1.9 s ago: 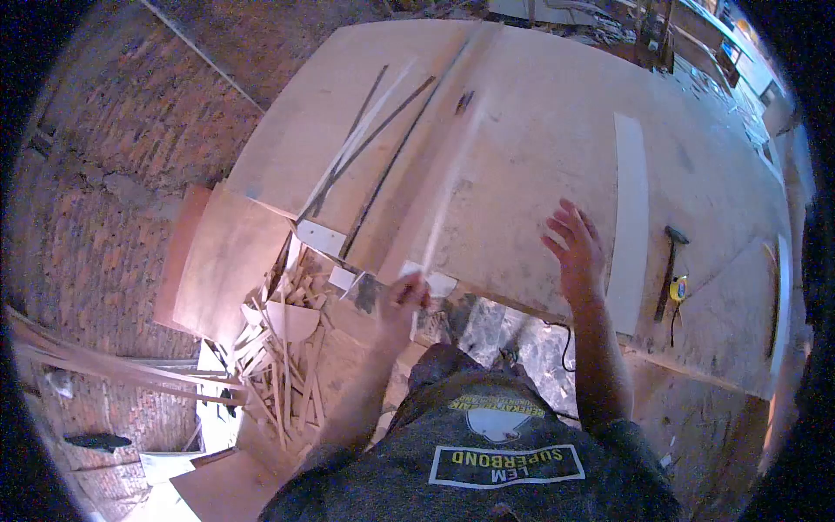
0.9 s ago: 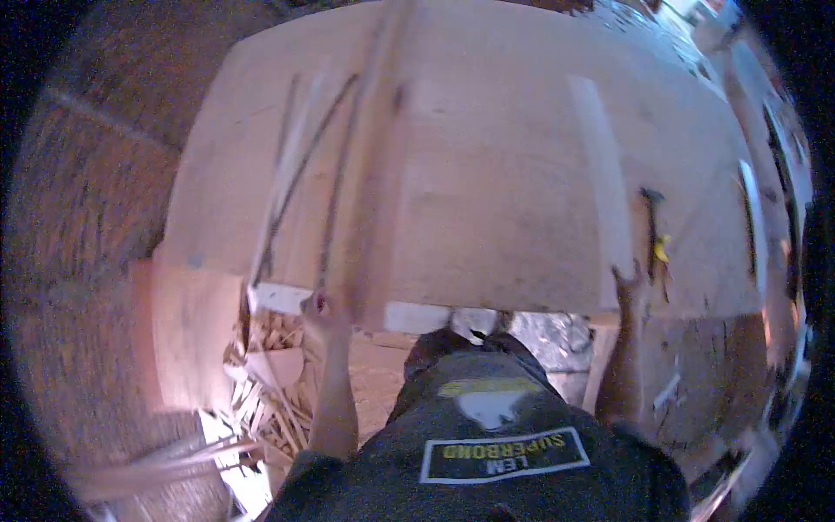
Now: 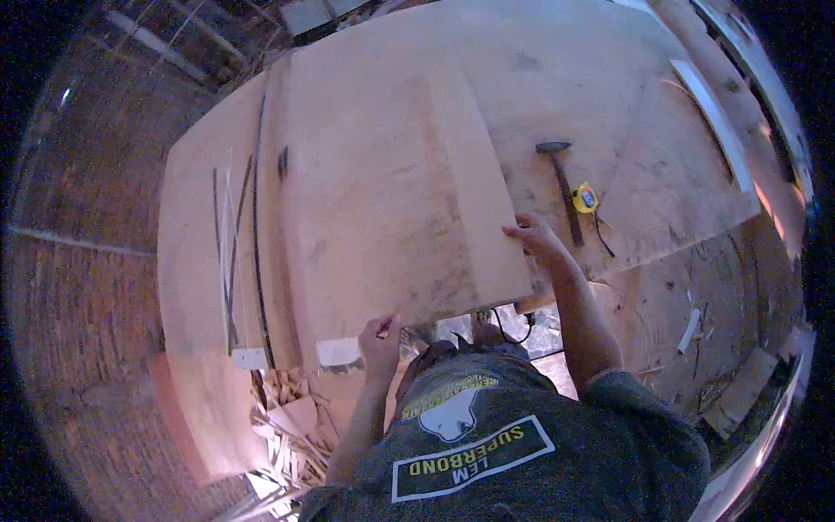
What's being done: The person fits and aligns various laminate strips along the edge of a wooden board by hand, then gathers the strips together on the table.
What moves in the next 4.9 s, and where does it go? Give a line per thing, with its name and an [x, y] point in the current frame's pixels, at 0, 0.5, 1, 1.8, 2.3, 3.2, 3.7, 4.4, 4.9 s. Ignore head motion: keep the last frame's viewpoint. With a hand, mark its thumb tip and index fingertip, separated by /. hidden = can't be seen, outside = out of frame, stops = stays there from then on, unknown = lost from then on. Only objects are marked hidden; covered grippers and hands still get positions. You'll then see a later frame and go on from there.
wide white laminate sheet: [476, 176] [352, 276] [295, 341] [285, 308] [286, 291] [279, 258] [278, 244] [287, 212] [287, 189]
left hand: [397, 322]/[392, 320] [343, 368]/[345, 358] [304, 423]/[300, 413] [330, 433]/[330, 428] [322, 417]/[326, 419] [314, 375]/[320, 377] [304, 356]/[310, 352] [300, 313]/[305, 313] [300, 285]/[302, 284]
right hand: [505, 229]/[505, 225] [374, 334]/[373, 335] [333, 298]/[345, 274] [316, 300]/[318, 271] [316, 270]/[313, 244] [318, 314]/[325, 308] [318, 306]/[321, 313] [323, 298]/[328, 298] [313, 284]/[316, 261]

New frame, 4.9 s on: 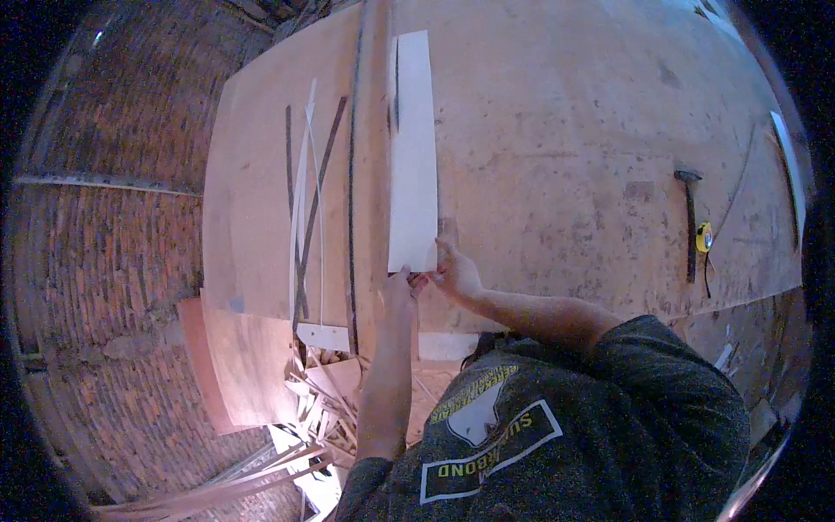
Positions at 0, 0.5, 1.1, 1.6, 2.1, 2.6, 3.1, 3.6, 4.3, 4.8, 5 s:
wide white laminate sheet: [415, 150] [416, 127] [415, 92] [412, 62] [413, 51] [426, 42] [445, 35] [449, 41] [441, 39] [453, 51] [467, 82]
thin white laminate strip: hidden hidden hidden hidden hidden [395, 58] [395, 58] [386, 79] [277, 43] [275, 186] [297, 197]
left hand: [407, 265]/[407, 263] [412, 251]/[415, 255] [432, 344]/[435, 344] [443, 360]/[445, 358] [461, 361]/[465, 356] [367, 248]/[362, 247] [381, 39]/[376, 40] [395, 64]/[382, 59] [297, 40]/[284, 40] [264, 211]/[253, 211] [300, 243]/[288, 253]
right hand: [433, 271]/[440, 243] [435, 239]/[440, 209] [434, 185]/[434, 167] [428, 144]/[433, 130] [430, 130]/[435, 116] [454, 103]/[453, 96] [486, 94]/[485, 92] [486, 91]/[484, 88] [484, 97]/[484, 92] [509, 116]/[510, 111] [524, 177]/[531, 160]

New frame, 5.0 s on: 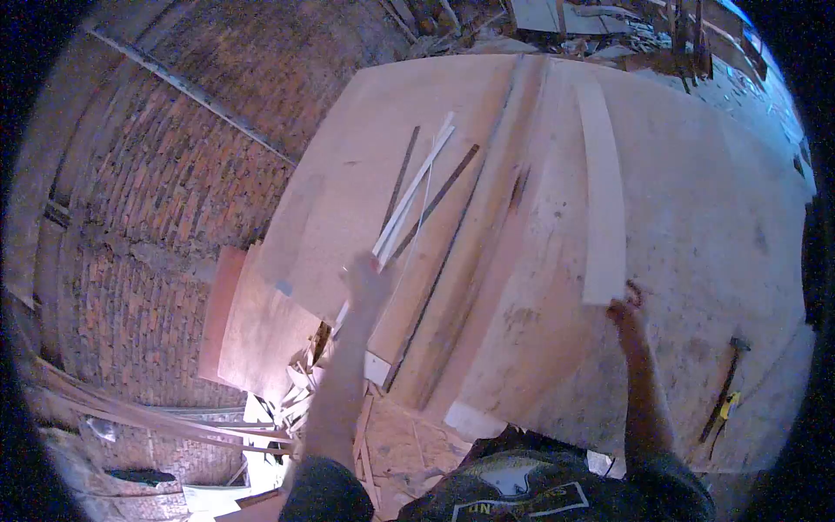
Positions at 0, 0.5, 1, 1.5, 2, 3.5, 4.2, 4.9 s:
wide white laminate sheet: [604, 189] [528, 330] [489, 362] [473, 354] [475, 345] [515, 258] [526, 226] [545, 176]
left hand: [393, 265]/[376, 269] [456, 426]/[461, 416] [424, 481]/[420, 469] [417, 475]/[414, 477] [417, 466]/[416, 468] [458, 365]/[459, 365] [476, 334]/[473, 332] [447, 415]/[447, 411]
right hand: [617, 299]/[627, 284] [487, 437]/[483, 426] [486, 398]/[495, 373] [478, 388]/[499, 357] [483, 370]/[503, 339] [481, 388]/[486, 366] [498, 345]/[506, 328] [526, 267]/[531, 255]

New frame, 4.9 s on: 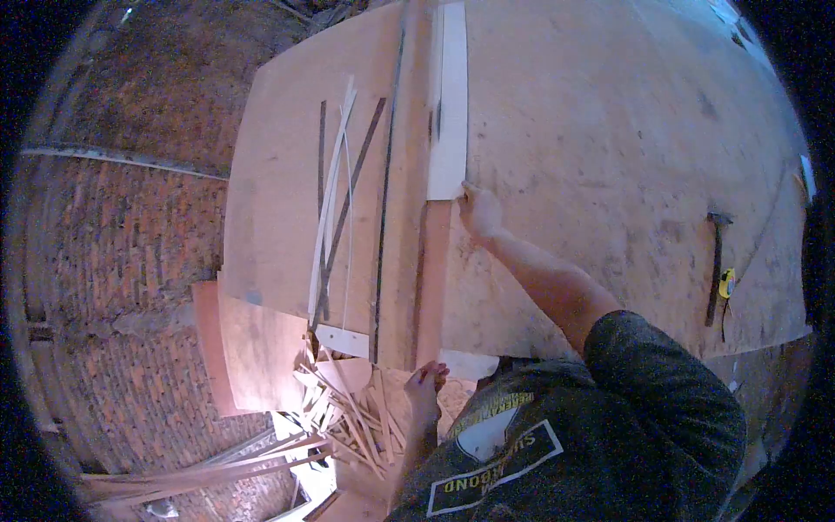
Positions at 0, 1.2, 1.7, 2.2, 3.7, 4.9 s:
wide white laminate sheet: [451, 102] [485, 44] [498, 44] [499, 46] [500, 247] [440, 320]
thin white laminate strip: hidden [440, 65] [440, 65] [430, 72] [318, 230] [318, 230]
left hand: [435, 366]/[435, 362] [376, 159]/[373, 166] [438, 41]/[432, 40] [457, 62]/[435, 53] [453, 358]/[460, 353] [419, 444]/[418, 439]
right hand: [462, 196]/[463, 183] [514, 114]/[513, 109] [534, 110]/[531, 109] [532, 108]/[532, 104] [482, 375]/[479, 372] [449, 330]/[458, 294]

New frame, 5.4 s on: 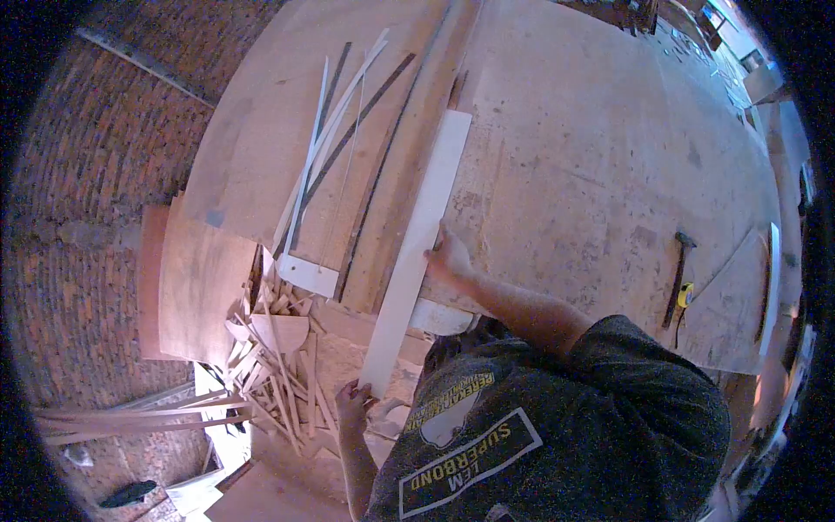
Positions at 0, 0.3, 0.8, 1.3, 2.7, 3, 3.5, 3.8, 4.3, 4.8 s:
wide white laminate sheet: [420, 245] [422, 236] [429, 210] [435, 203] [454, 148] [457, 132] [463, 110] [468, 102] [477, 86] [485, 63]
thin white laminate strip: hidden hidden hidden hidden hidden hidden hidden hidden [465, 82] [471, 62]
left hand: [367, 386]/[364, 381] [370, 377]/[367, 372] [377, 347]/[376, 341] [380, 333]/[379, 326] [407, 266]/[407, 273] [418, 236]/[419, 243] [428, 208]/[434, 219] [434, 203]/[438, 211] [418, 262]/[417, 267] [399, 290]/[400, 292]
right hand: [431, 253]/[447, 220] [432, 241]/[450, 207] [446, 206]/[456, 181] [434, 233]/[470, 207] [442, 217]/[461, 186] [445, 227]/[450, 202] [438, 217]/[444, 204] [446, 206]/[449, 194] [458, 183]/[458, 178] [467, 144]/[467, 136]

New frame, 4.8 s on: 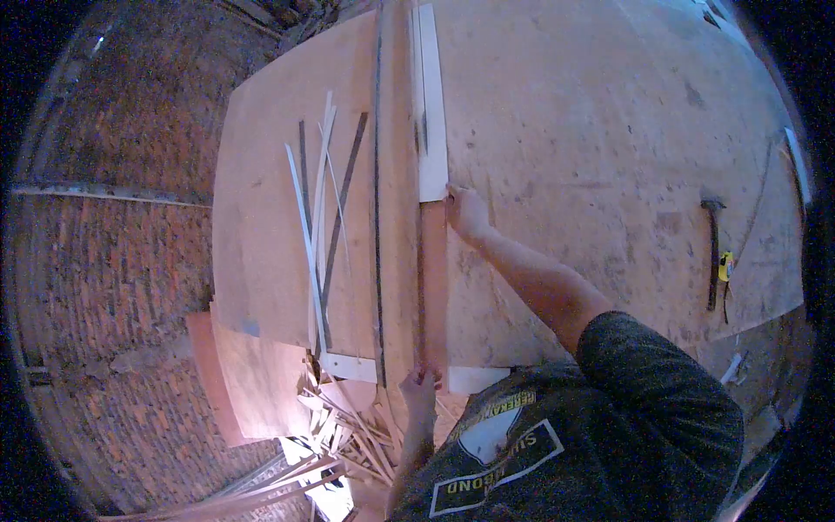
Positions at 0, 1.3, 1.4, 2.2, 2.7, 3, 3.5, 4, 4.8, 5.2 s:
wide white laminate sheet: [433, 102] [437, 69] [439, 67] [481, 55] [483, 56] [483, 54] [481, 50] [481, 66] [485, 260] [465, 303]
thin white laminate strip: [420, 104] [420, 81] [420, 81] [420, 81] [415, 80] [410, 82] [355, 50] [298, 201] [322, 277] [322, 277]
left hand: [431, 367]/[433, 366] [466, 377]/[466, 376] [456, 368]/[457, 366] [415, 63]/[411, 63] [415, 80]/[401, 74] [411, 79]/[396, 75] [362, 39]/[348, 47] [282, 234]/[276, 240] [466, 341]/[481, 342] [453, 416]/[453, 399]
right hand: [450, 199]/[448, 189] [446, 151]/[444, 146] [453, 148]/[450, 141] [523, 119]/[520, 117] [523, 113]/[520, 110] [520, 115]/[520, 111] [522, 116]/[521, 113] [533, 141]/[533, 142] [482, 393]/[478, 389] [479, 308]/[481, 287]

